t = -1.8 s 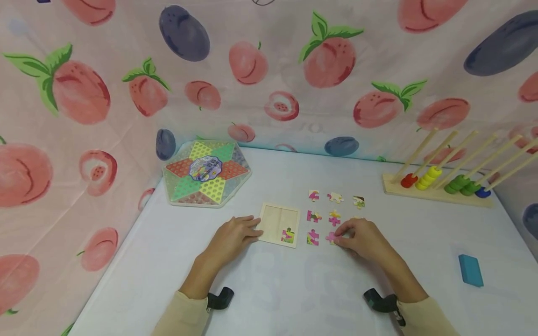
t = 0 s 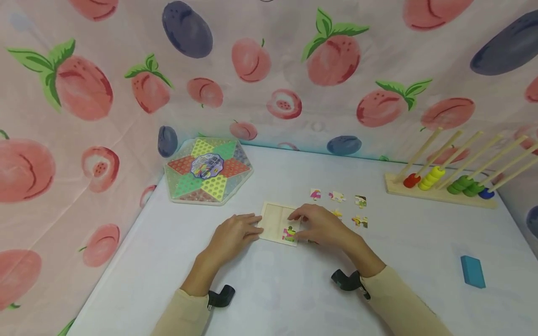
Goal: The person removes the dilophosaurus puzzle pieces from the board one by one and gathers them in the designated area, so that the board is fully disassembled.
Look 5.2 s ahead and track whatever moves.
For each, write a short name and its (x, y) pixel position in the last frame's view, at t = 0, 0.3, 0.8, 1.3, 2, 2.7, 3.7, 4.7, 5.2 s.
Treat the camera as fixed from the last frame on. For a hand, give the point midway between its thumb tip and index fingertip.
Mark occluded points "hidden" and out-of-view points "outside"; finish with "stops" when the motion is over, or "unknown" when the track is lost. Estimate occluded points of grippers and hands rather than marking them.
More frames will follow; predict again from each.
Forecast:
pink and green corner jigsaw piece: (289, 234) (289, 234) (290, 233) (290, 233) (290, 233) (289, 233) (348, 202) (361, 239) (361, 239)
right hand: (293, 229) (288, 233) (288, 235) (289, 237) (288, 237) (287, 235) (341, 201) (360, 238) (361, 240)

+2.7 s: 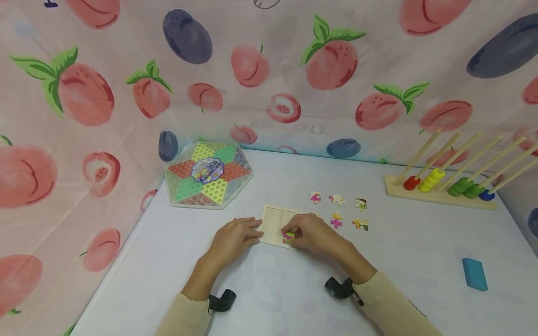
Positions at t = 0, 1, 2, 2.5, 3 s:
pink and green corner jigsaw piece: (289, 236) (348, 204) (361, 242) stops
right hand: (287, 238) (341, 204) (361, 240) stops

